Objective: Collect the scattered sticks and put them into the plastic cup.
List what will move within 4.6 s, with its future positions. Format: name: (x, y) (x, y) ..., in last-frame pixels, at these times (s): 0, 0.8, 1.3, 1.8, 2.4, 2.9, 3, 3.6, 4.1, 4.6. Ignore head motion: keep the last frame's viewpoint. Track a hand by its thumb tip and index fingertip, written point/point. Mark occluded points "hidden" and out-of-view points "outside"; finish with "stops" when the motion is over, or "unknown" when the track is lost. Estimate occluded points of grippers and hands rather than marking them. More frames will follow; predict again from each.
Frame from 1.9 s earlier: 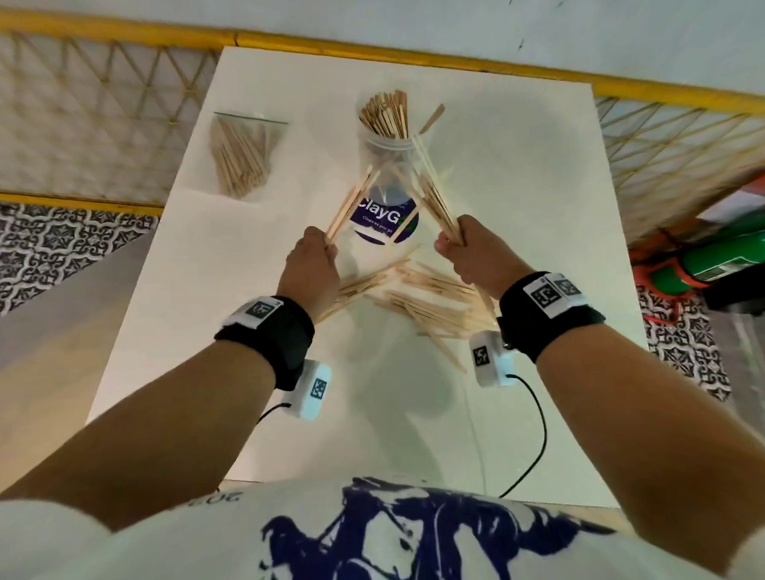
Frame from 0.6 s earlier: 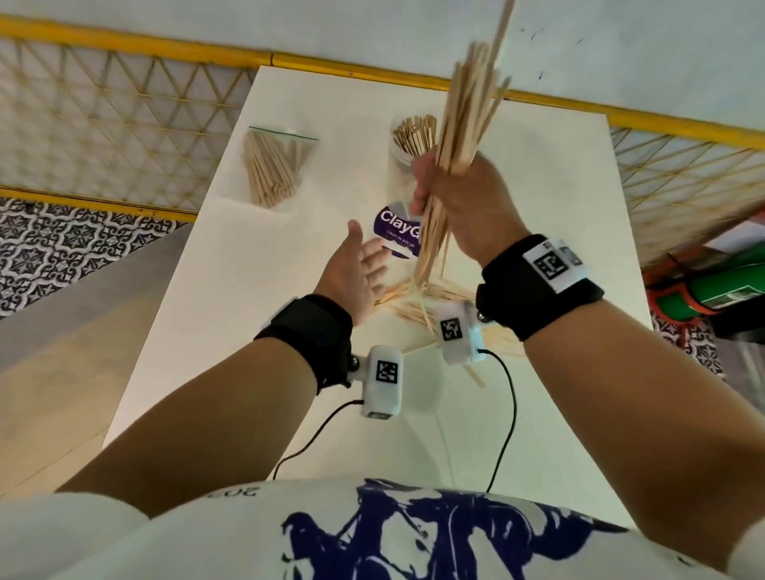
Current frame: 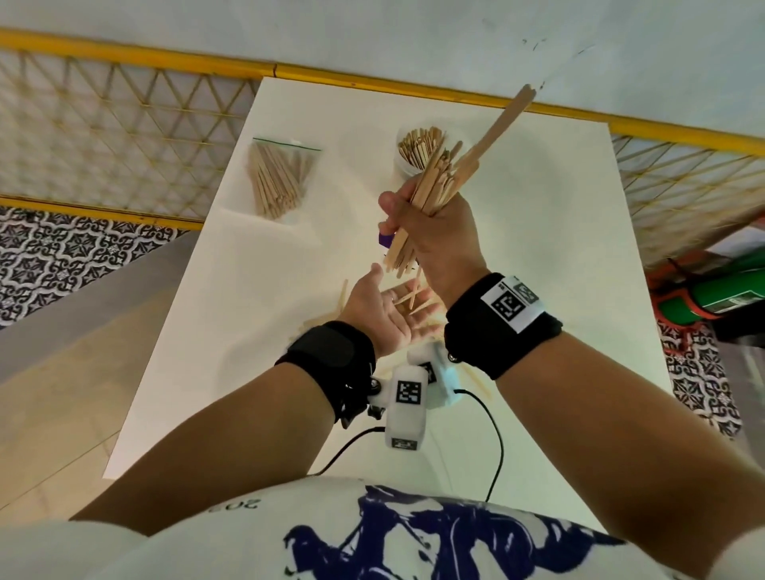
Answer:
bundle of wooden sticks: (428, 203) (413, 240) (439, 138) hidden hidden hidden hidden hidden hidden hidden
large bunch of wooden sticks: (435, 323) (435, 323) (435, 323) (435, 323) (414, 298) (426, 330) (429, 327) (417, 328) (410, 312) (404, 313)
left hand: (379, 263)/(422, 283) (393, 255)/(412, 256) (350, 257)/(365, 264) (350, 312)/(337, 290) (392, 357)/(359, 278) (392, 337)/(388, 314) (398, 337)/(401, 312) (392, 378)/(344, 315) (414, 365)/(362, 289) (412, 350)/(384, 274)
right hand: (382, 197)/(393, 205) (381, 201)/(394, 211) (429, 94)/(448, 97) (437, 124)/(430, 129) (431, 266)/(424, 250) (449, 372)/(470, 321) (452, 357)/(456, 321) (447, 368)/(474, 313) (468, 313)/(495, 289) (407, 292)/(409, 272)

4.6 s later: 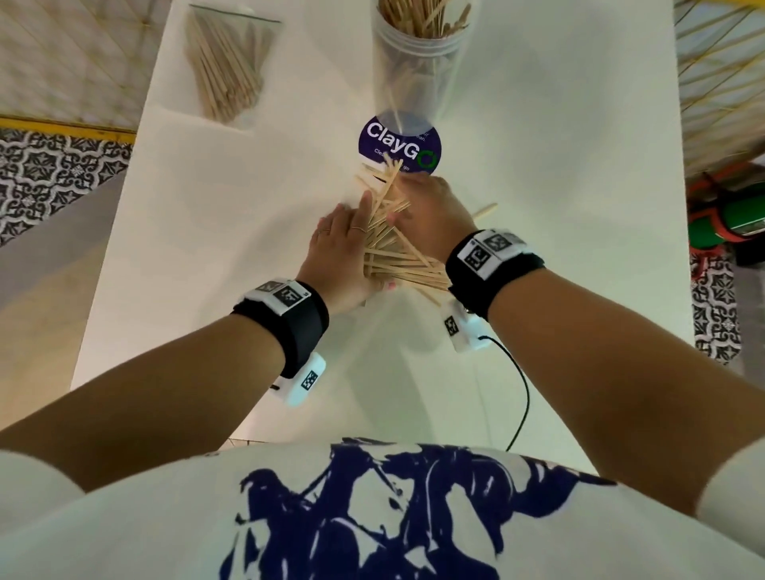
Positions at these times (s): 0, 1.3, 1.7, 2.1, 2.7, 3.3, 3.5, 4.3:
large bunch of wooden sticks: (388, 239) (394, 256) (397, 263) (394, 264) (384, 254) (385, 261) (382, 263) (394, 222)
left hand: (397, 283)/(363, 191) (318, 310)/(307, 236) (307, 273)/(310, 254) (347, 310)/(330, 218) (387, 283)/(365, 214) (367, 266)/(361, 249) (366, 264)/(364, 246) (384, 225)/(366, 214)
right hand: (391, 214)/(396, 189) (469, 276)/(493, 242) (487, 275)/(481, 274) (425, 374)/(447, 299) (387, 315)/(397, 217) (400, 265)/(403, 246) (401, 262)/(400, 252) (401, 231)/(410, 224)

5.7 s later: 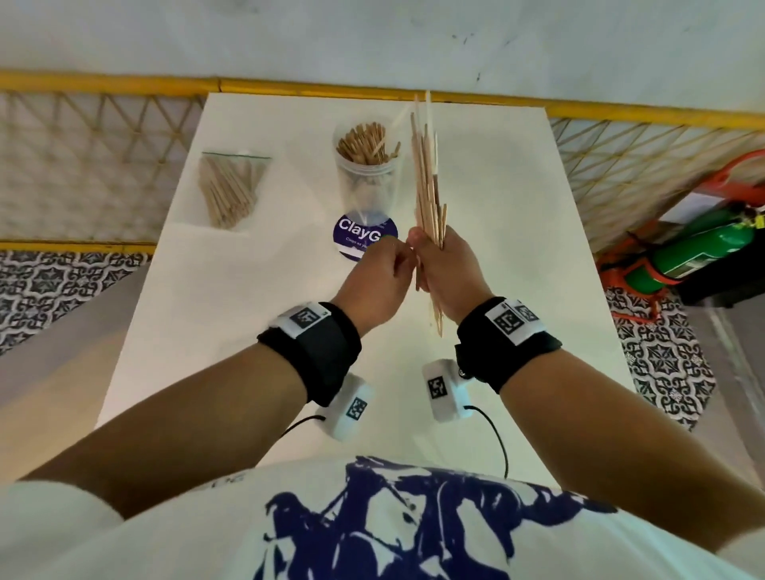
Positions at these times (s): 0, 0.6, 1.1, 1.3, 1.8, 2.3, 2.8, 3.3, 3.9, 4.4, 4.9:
large bunch of wooden sticks: (429, 215) (369, 177) (360, 172) (356, 196) (365, 208) (359, 220) (388, 205) (375, 218) (369, 113) (353, 147) (351, 144)
single wooden stick: hidden hidden hidden hidden (273, 211) (273, 211) (281, 218) (335, 191) hidden hidden hidden
left hand: (410, 254)/(408, 274) (392, 175)/(392, 160) (333, 217)/(357, 214) (336, 226)/(351, 221) (310, 227)/(346, 243) (352, 253)/(360, 242) (293, 240)/(300, 234) (343, 184)/(343, 189) (360, 176)/(344, 127) (364, 173)/(345, 128) (364, 171)/(344, 129)
right hand: (412, 232)/(412, 253) (347, 222)/(338, 218) (315, 170)/(319, 171) (323, 188)/(324, 189) (340, 184)/(341, 205) (315, 177)/(335, 195) (362, 179)/(367, 193) (353, 195)/(345, 201) (342, 97)/(359, 94) (344, 97)/(347, 125) (345, 140)/(355, 153)

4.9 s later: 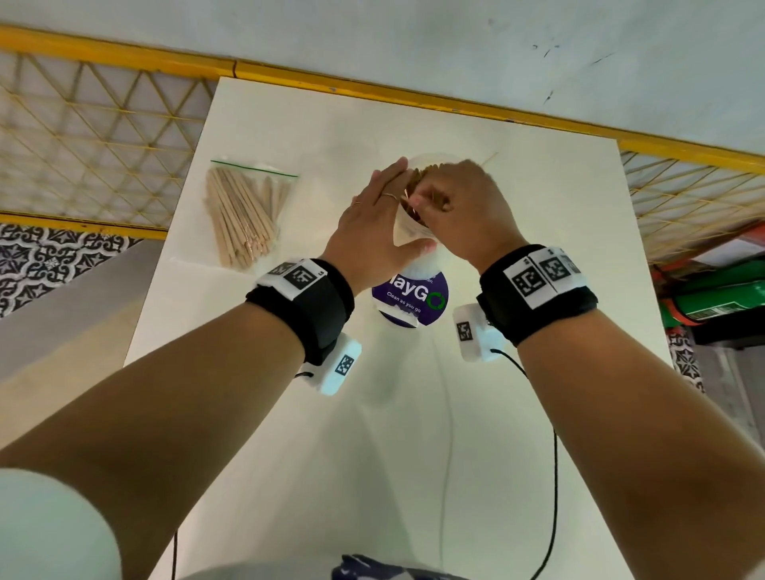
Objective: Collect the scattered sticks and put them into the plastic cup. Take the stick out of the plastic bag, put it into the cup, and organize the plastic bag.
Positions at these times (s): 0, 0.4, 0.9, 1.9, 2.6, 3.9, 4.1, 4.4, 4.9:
clear zip plastic bag: (249, 215) (249, 215) (249, 215) (249, 215) (283, 257) (433, 349) (446, 341) (422, 318) (430, 280)
thick bundle of pale wooden sticks: (243, 219) (243, 219) (243, 219) (243, 219) (277, 257) (430, 361) (455, 343) (434, 322) (387, 304)
left hand: (437, 240)/(409, 172) (426, 218)/(408, 166) (359, 198)/(339, 148) (317, 337)/(319, 340) (308, 337)/(287, 291) (431, 367)/(419, 343) (371, 349)/(358, 324) (331, 366)/(382, 402) (354, 378)/(365, 309)
right hand: (414, 192)/(423, 208) (476, 153)/(485, 127) (412, 198)/(410, 179) (344, 314)/(336, 298) (477, 184)/(468, 179) (486, 375)/(488, 392) (548, 362)/(551, 374) (502, 300)/(497, 321) (562, 362)/(569, 387)

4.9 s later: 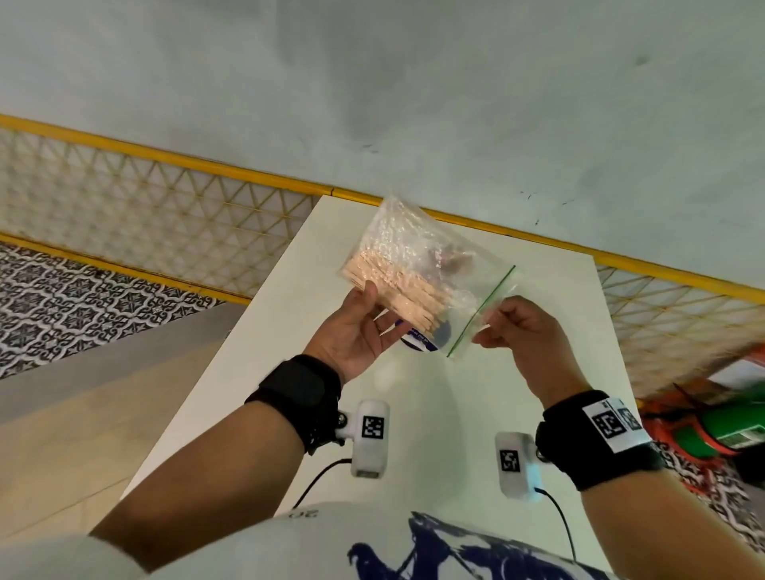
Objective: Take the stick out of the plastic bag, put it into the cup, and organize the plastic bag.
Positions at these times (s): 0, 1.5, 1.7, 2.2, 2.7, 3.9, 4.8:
clear zip plastic bag: (424, 275) (351, 259) (340, 255) (329, 263) (340, 268) (344, 276) (363, 253)
thick bundle of pale wooden sticks: (400, 287) (451, 264) (494, 239) (452, 255) hidden hidden hidden
thin bundle of pale wooden sticks: (388, 299) (333, 282) (321, 276) (308, 277) (318, 283) (322, 288) (349, 265)
left hand: (378, 279)/(388, 281) (340, 273)/(335, 270) (327, 266)/(323, 266) (312, 265)/(307, 268) (321, 274)/(319, 271) (325, 281)/(325, 276) (352, 275)/(346, 266)
right hand: (491, 317)/(487, 319) (476, 275)/(475, 267) (513, 247)/(516, 237) (464, 244)/(465, 257) (476, 211)/(463, 217) (424, 239)/(434, 260) (385, 289)/(366, 270)

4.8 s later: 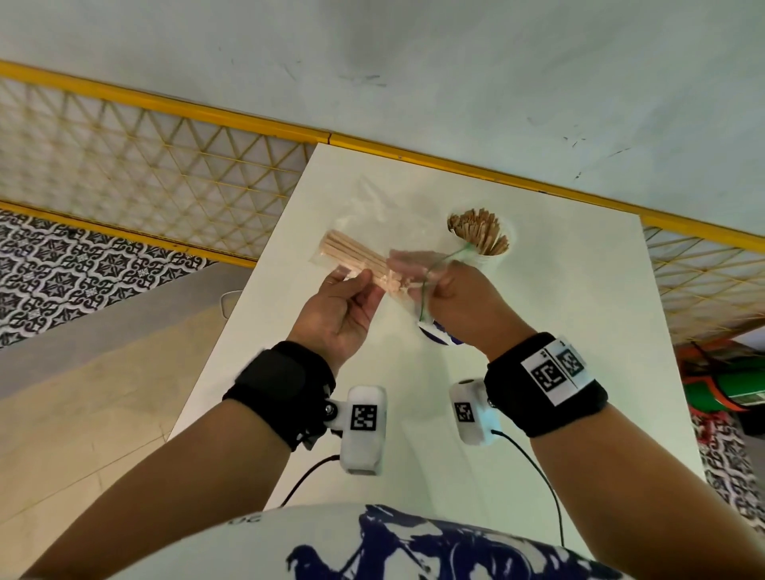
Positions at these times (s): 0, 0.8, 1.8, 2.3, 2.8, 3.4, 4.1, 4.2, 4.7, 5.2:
clear zip plastic bag: (382, 245) (395, 260) (327, 255) (329, 270) (339, 276) (349, 282) (354, 258) (362, 267) (371, 290) (354, 382)
thin bundle of pale wooden sticks: (365, 263) (377, 267) (518, 205) (496, 216) (474, 234) hidden hidden hidden hidden hidden
left hand: (369, 274)/(361, 266) (368, 266)/(366, 266) (271, 258)/(285, 261) (273, 271)/(282, 274) (284, 270)/(296, 275) (291, 275)/(303, 278) (290, 257)/(301, 268) (299, 261)/(309, 272) (285, 267)/(301, 289) (343, 453)/(343, 390)
right hand: (413, 294)/(388, 271) (446, 270)/(415, 263) (565, 185)/(563, 171) (520, 181)/(518, 186) (480, 214)/(476, 219) (463, 228)/(464, 202) (438, 229)/(432, 255) (436, 234)/(424, 249) (426, 306)/(434, 243) (394, 381)/(410, 346)

